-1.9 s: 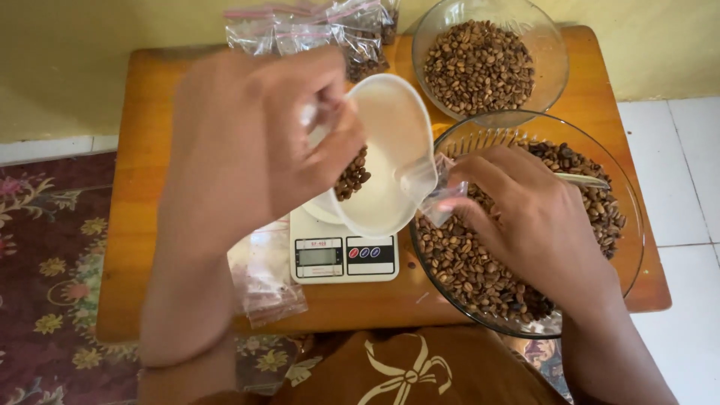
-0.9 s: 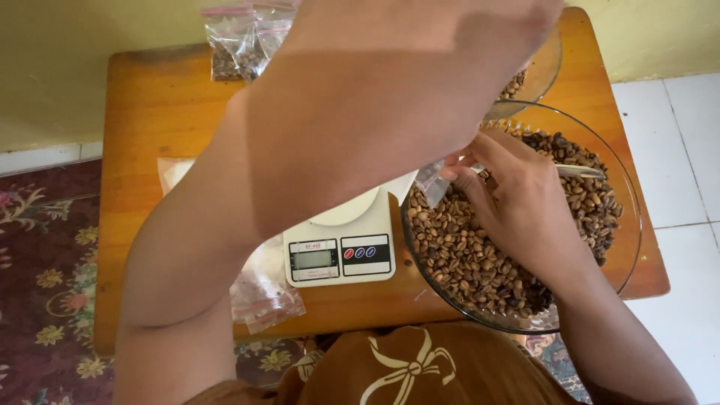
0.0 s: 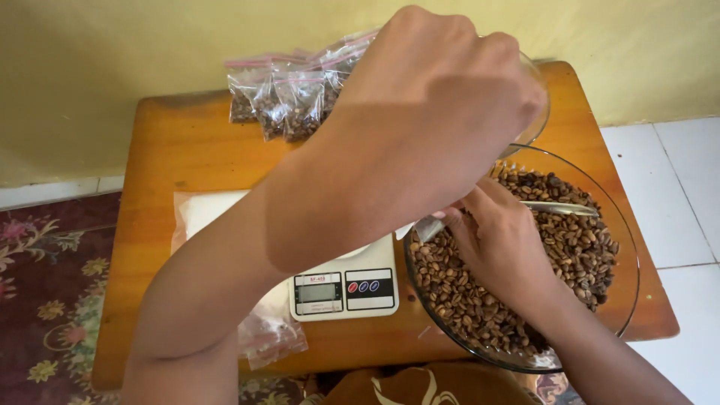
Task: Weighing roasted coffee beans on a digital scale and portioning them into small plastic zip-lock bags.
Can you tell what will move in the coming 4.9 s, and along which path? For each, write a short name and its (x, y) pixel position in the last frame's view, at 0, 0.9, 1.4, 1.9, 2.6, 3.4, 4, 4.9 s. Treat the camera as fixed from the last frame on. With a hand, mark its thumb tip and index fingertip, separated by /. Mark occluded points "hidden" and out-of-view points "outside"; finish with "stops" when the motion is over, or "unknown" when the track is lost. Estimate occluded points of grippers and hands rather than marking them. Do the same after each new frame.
translucent plastic measuring cup: hidden (380, 98) (388, 102) (420, 111) (350, 167) (328, 199) stops
small clear zip-lock bag: (429, 226) hidden hidden hidden (443, 198) (446, 190) (451, 187) (460, 206)
left hand: (441, 103)/(456, 144) (478, 94)/(448, 169) (484, 96)/(463, 175) (524, 101)/(506, 176) (301, 143)/(283, 164) (307, 182)/(292, 170) (444, 194)/(440, 173) (467, 193)/(467, 184)
right hand: (445, 206)/(449, 206) (468, 207)/(485, 222) (471, 211)/(501, 242) (482, 209)/(495, 235) (460, 195)/(471, 190) (469, 190)/(477, 190) (493, 201)/(501, 141) (482, 196)/(475, 184)

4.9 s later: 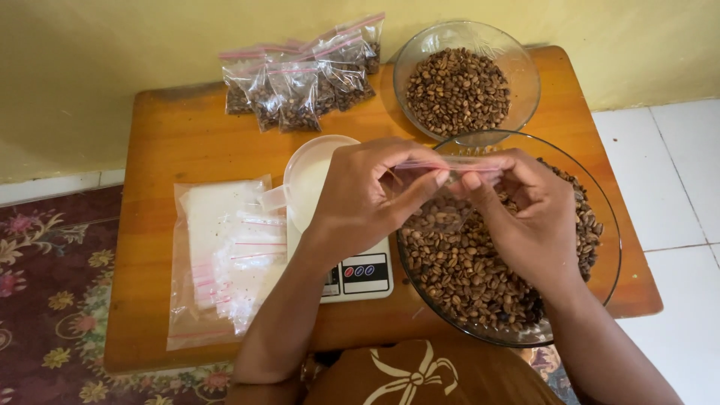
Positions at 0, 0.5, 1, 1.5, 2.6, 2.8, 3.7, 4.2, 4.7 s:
small clear zip-lock bag: (443, 191) (447, 194) (445, 183) (444, 191) (425, 192) (420, 185) stops
left hand: (448, 178)/(449, 170) (445, 183)/(443, 170) (435, 166)/(435, 165) (427, 184)/(428, 172) (386, 149)/(404, 167) (394, 153)/(406, 159) (384, 152)/(401, 167) (380, 153)/(399, 166) (370, 151)/(397, 170)
right hand: (464, 181)/(459, 170) (464, 179)/(463, 176) (452, 181)/(456, 167) (475, 173)/(476, 179) (466, 177)/(470, 185) (459, 182)/(468, 173) (462, 177)/(475, 186) (460, 179)/(473, 186) (458, 179)/(467, 186)

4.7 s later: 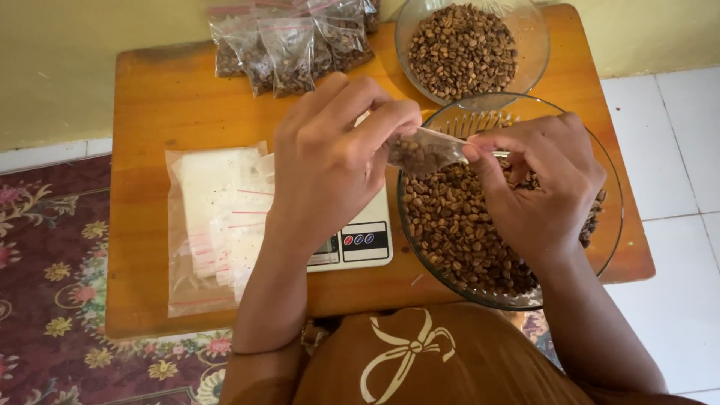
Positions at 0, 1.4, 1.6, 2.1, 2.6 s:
small clear zip-lock bag: (425, 151) (425, 152) (425, 137) (349, 27) (338, 45)
left hand: (375, 108)/(405, 127) (385, 115)/(409, 125) (378, 93)/(392, 100) (324, 7)/(335, 4) (321, 28)/outside
right hand: (467, 140)/(477, 148) (473, 138)/(481, 147) (483, 133)/(504, 116) (482, 138)/(482, 135) (553, 160)/(554, 136)

